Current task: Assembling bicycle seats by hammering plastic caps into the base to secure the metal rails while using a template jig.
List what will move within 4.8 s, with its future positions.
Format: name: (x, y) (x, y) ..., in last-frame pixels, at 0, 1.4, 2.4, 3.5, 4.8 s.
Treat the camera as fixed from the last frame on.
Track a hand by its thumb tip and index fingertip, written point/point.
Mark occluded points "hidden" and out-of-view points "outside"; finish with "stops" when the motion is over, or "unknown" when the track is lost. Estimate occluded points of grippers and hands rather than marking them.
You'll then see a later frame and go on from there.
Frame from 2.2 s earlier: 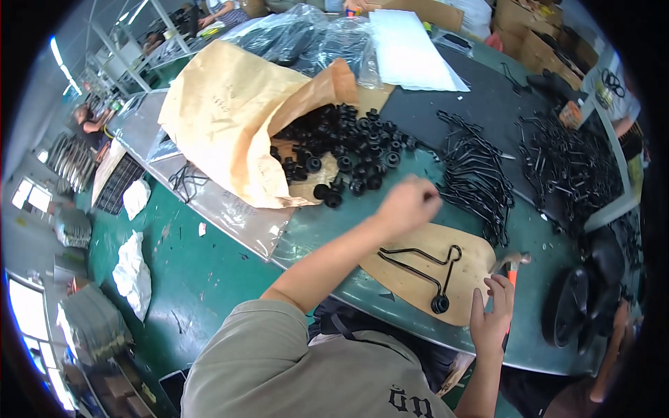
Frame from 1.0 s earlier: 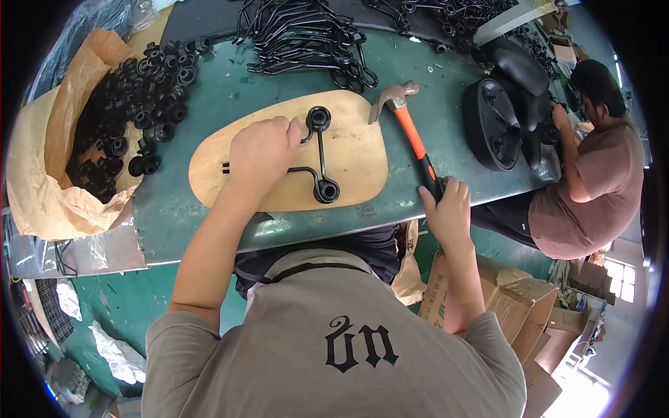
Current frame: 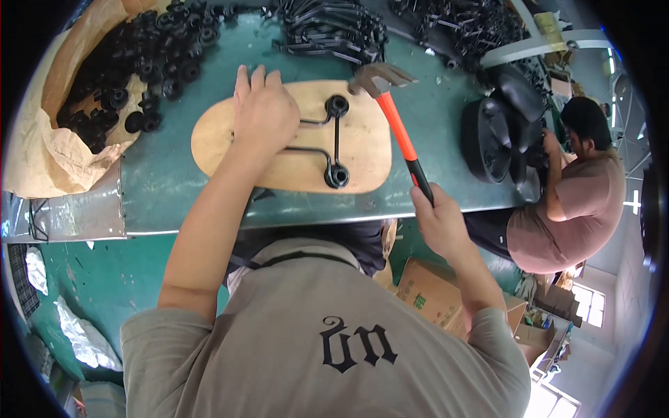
claw hammer with orange and black handle: (401, 136) (434, 145) stops
black bent metal seat rail: (317, 137) (357, 132) hidden hidden hidden
black bent metal seat rail: hidden hidden hidden (432, 54) (280, 94)
round black plastic cap: (337, 177) (380, 175) hidden hidden hidden
round black plastic cap: (338, 106) (375, 95) hidden hidden hidden
left hand: (278, 87)/(269, 71) (343, 148)/(345, 107) (187, 86)/(179, 67) (324, 129)/(328, 102) (249, 116)/(256, 83)
right hand: (416, 193)/(421, 202) (374, 145)/(368, 162) (360, 32)/(371, 35) (444, 31)/(461, 36) (323, 154)/(336, 113)

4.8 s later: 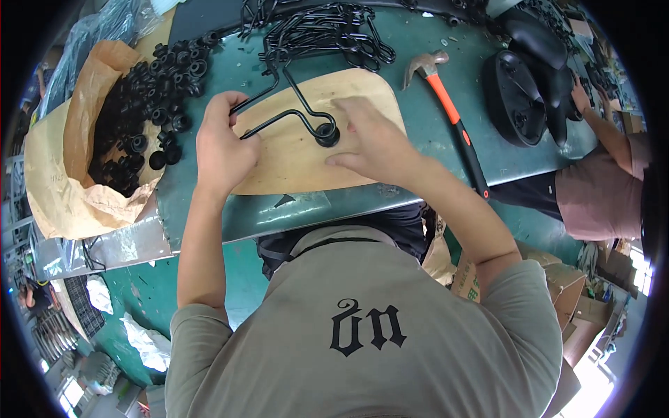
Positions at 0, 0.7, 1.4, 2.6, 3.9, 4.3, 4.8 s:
claw hammer with orange and black handle: (454, 117) (454, 117) (451, 114) (400, 190) (437, 148) (442, 152) (442, 152)
black bent metal seat rail: (280, 101) (338, 128) (320, 132) (312, 134) (307, 158) (307, 158) (317, 148)
round black plastic cap: (327, 134) (358, 155) (345, 154) (340, 135) (331, 165) (334, 172) (339, 181)
round black plastic cap: hidden hidden hidden hidden (184, 121) (357, 156) (323, 107)
left hand: (252, 132)/(248, 100) (291, 135)/(291, 110) (298, 95)/(283, 117) (285, 88)/(281, 104) (190, 121)/(175, 113) (365, 161)/(345, 143) (303, 119)/(288, 140)
right hand: (330, 151)/(331, 107) (361, 172)/(361, 120) (459, 155)/(477, 156) (426, 241)/(434, 235) (436, 203)/(455, 196) (359, 183)/(364, 146) (330, 122)/(331, 81)

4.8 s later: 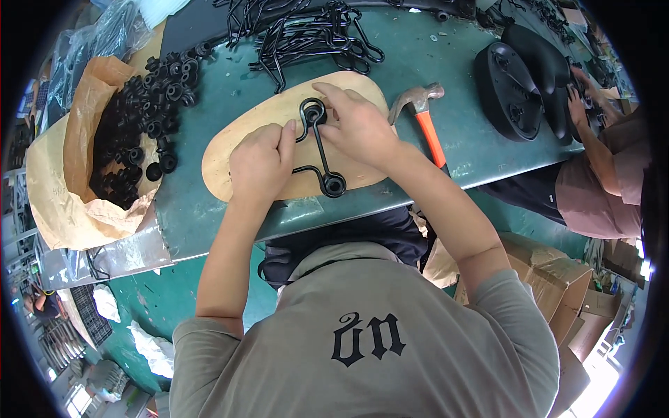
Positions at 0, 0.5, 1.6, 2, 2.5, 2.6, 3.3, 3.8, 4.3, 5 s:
claw hammer with orange and black handle: (436, 149) (436, 148) (371, 134) (495, 91) (400, 113) (378, 140) (447, 130) stops
black bent metal seat rail: (305, 154) (304, 148) (308, 139) (308, 142) (312, 144) (313, 141) (309, 147) (378, 60) hidden hidden
round black plastic cap: (333, 185) (336, 177) (347, 163) (351, 167) (354, 167) (357, 163) (348, 174) hidden hidden hidden
round black plastic cap: (313, 112) (314, 106) (322, 102) (324, 100) (325, 103) (324, 104) (326, 106) hidden hidden hidden
left hand: (292, 125)/(278, 146) (292, 119)/(280, 136) (264, 104)/(251, 101) (263, 104)/(249, 98) (269, 116)/(253, 104) (270, 113)/(253, 102) (292, 143)/(276, 117) (308, 141)/(288, 97) (265, 98)/(250, 76) (240, 111)/(248, 79)
right hand: (321, 127)/(319, 86) (434, 189)/(455, 178) (397, 171)/(411, 187) (444, 172)/(435, 180) (414, 172)/(428, 189) (407, 181)/(429, 193) (451, 171)/(465, 169) (385, 55)/(389, 72) (390, 61)/(414, 27) (411, 154)/(415, 127)

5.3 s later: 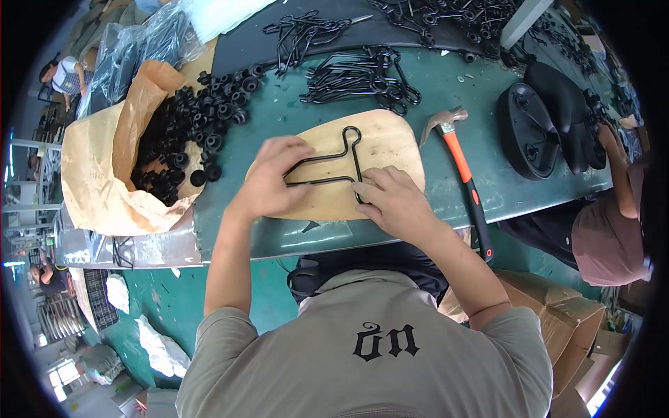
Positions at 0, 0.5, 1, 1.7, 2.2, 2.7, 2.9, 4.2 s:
claw hammer with orange and black handle: (464, 173) (464, 173) (464, 173) (464, 173) (463, 175) (467, 206) (440, 228) (470, 170)
black bent metal seat rail: (334, 168) (331, 165) (321, 160) (343, 161) (344, 160) (341, 161) (341, 159) (341, 170)
round black plastic cap: hidden (218, 146) (366, 183) (368, 190) (366, 187) (369, 184) (370, 182) (369, 197)
left hand: (296, 177)/(301, 150) (224, 148)/(212, 136) (361, 196)/(356, 176) (317, 135)/(309, 155) (324, 135)/(312, 153) (318, 135)/(314, 150) (321, 134)/(313, 149) (320, 137)/(312, 145)
right hand: (364, 210)/(358, 186) (365, 208)/(363, 187) (363, 199)/(369, 172) (367, 205)/(372, 162) (468, 230)/(487, 214) (474, 244)/(471, 259) (452, 281)/(445, 288) (478, 210)/(491, 206)

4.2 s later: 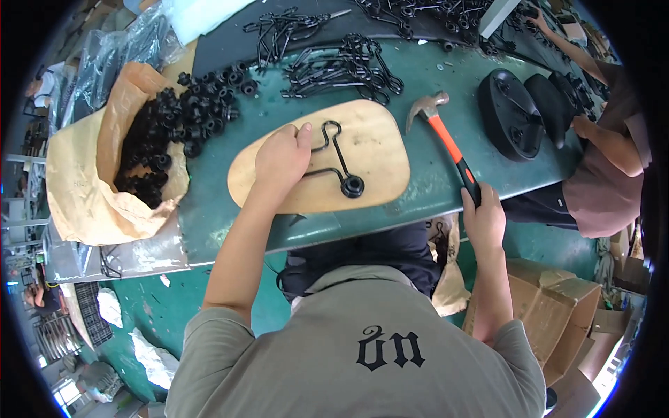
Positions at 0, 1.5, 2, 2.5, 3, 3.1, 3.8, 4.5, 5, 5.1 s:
claw hammer with orange and black handle: (454, 153) (451, 151) (452, 149) (498, 97) (392, 123) (411, 106) (465, 149) (405, 142) (454, 147) (454, 147)
black bent metal seat rail: (323, 160) (325, 159) (325, 157) (323, 154) (327, 158) (327, 157) (318, 163) (320, 165) (338, 182) (363, 188)
round black plastic cap: (353, 186) (348, 190) (350, 186) (352, 182) (358, 186) (358, 186) (352, 190) (346, 197) (369, 217) (393, 231)
round black plastic cap: hidden (333, 125) (334, 123) (333, 121) (338, 123) (337, 123) (325, 127) (326, 133) (352, 145) (378, 150)
left hand: (301, 128)/(293, 137) (314, 132)/(300, 149) (300, 119)/(291, 126) (284, 119)/(270, 119) (288, 124)/(269, 117) (287, 123)/(269, 117) (295, 182)/(294, 158) (286, 177)/(297, 157) (305, 198)/(314, 172) (326, 203)/(340, 173)
right hand: (465, 192)/(478, 187) (380, 140)/(387, 106) (463, 196)/(478, 188) (498, 183)/(466, 187) (427, 181)/(438, 197) (437, 176)/(442, 196) (469, 193)/(462, 209) (435, 201)/(440, 217) (428, 201)/(439, 180) (385, 203)/(381, 186)

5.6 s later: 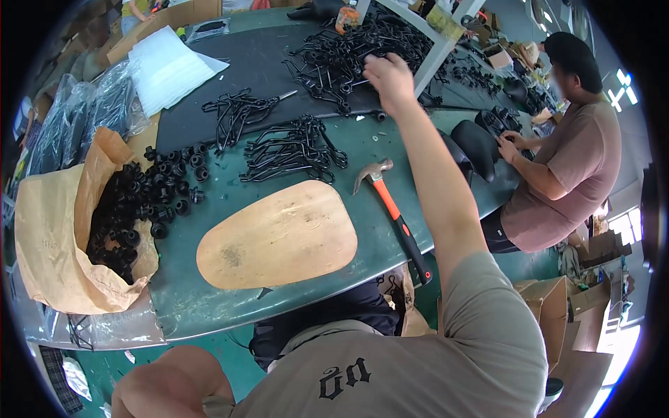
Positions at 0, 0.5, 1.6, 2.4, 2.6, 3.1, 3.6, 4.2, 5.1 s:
claw hammer with orange and black handle: (394, 212) (394, 212) (394, 212) (394, 212) (394, 212) (394, 212) (394, 212) (394, 212) (402, 227)
black bent metal seat rail: hidden hidden (293, 132) (278, 241) (277, 242) (293, 246) (293, 246) (295, 243) (289, 246)
round black plastic cap: hidden hidden hidden hidden hidden (292, 214) (334, 231) (330, 249) (306, 254)
round black plastic cap: hidden hidden hidden hidden hidden (282, 209) (211, 197) hidden hidden
right hand: (367, 59)/(381, 56) (341, 202)/(342, 190) (356, 231)/(358, 221) (303, 265)/(302, 246) (314, 266)/(310, 248) (282, 228)/(281, 201) (326, 243)/(329, 221) (328, 264)/(329, 235) (410, 267)/(421, 267)

